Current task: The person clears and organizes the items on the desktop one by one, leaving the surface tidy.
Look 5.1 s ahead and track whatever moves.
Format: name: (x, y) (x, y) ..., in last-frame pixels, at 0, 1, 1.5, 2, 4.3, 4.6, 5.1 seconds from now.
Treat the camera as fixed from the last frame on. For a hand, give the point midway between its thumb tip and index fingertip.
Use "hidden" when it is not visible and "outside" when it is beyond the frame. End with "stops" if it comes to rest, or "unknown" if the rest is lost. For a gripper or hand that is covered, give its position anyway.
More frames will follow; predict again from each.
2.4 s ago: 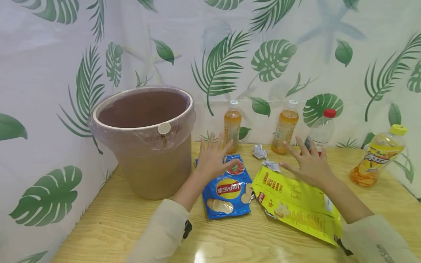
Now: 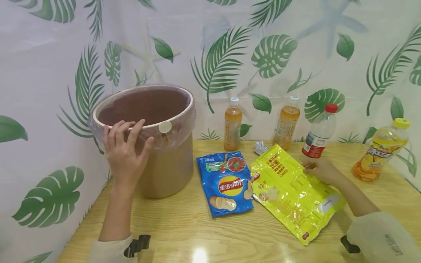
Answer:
yellow chip bag: hidden (295, 196) (293, 198) (298, 179) (261, 95) (253, 89) (238, 82)

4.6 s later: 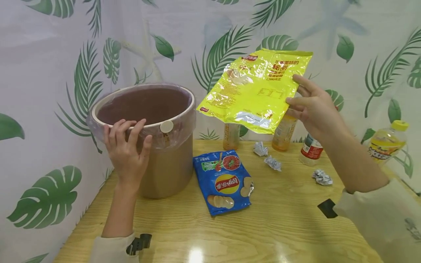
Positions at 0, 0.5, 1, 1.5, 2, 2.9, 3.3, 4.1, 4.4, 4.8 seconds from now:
yellow chip bag: (257, 89) (242, 82) (223, 79) (207, 77) (201, 76) (186, 88) (174, 102) hidden hidden hidden
right hand: (290, 91) (275, 83) (255, 81) (236, 78) (226, 78) (204, 92) (202, 95) (222, 107) (236, 124) (247, 152)

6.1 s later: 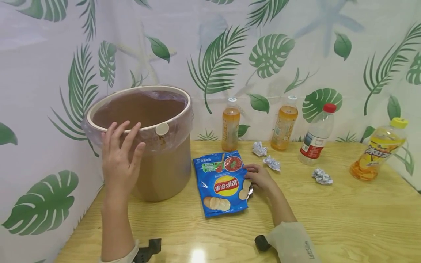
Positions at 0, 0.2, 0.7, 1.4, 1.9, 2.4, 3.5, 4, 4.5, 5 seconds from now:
blue chip bag: (222, 184) (221, 184) (223, 187) (226, 185) (230, 180) (233, 168) (243, 137) (241, 123) (233, 99) (213, 84)
right hand: (248, 168) (247, 168) (246, 169) (252, 166) (255, 162) (261, 154) (276, 133) (278, 121) (274, 99) (252, 84)

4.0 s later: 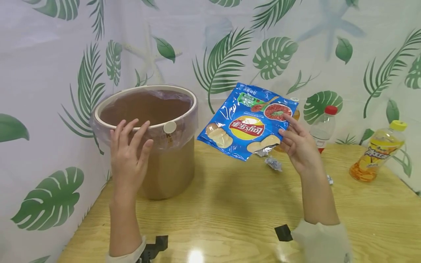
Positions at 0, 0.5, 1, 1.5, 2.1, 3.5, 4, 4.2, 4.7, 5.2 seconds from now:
blue chip bag: (248, 123) (242, 99) (222, 84) (206, 79) (194, 82) (159, 120) stops
right hand: (282, 121) (279, 100) (257, 85) (237, 79) (220, 80) (202, 96) (232, 108) (248, 115) (297, 134) (328, 149)

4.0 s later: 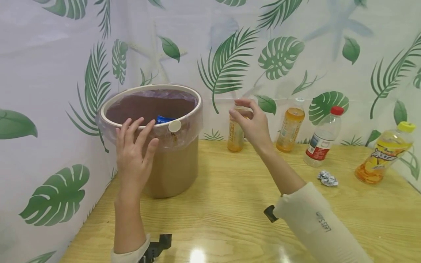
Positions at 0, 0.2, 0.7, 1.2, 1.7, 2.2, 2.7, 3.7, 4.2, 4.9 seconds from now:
crumpled paper ball: (328, 179) (328, 179) (328, 179) (328, 179) (328, 179) (328, 179) (331, 179) (329, 177) (321, 169) (294, 160)
right hand: (237, 108) (254, 115) (303, 134) (334, 150) (333, 166) (326, 171) (323, 173) (321, 170) (313, 163) (290, 156)

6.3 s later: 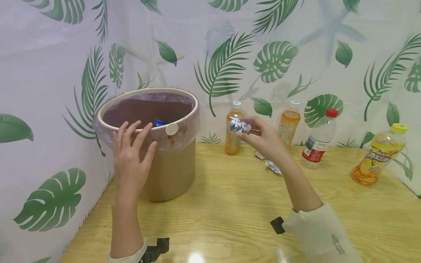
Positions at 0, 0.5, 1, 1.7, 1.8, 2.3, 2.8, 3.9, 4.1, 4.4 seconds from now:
crumpled paper ball: (239, 126) (219, 110) (206, 97) (182, 102) (182, 103) (181, 102) hidden hidden hidden hidden
right hand: (243, 127) (225, 113) (212, 102) (191, 107) (190, 107) (189, 106) (190, 105) (235, 116) (251, 120) (268, 129)

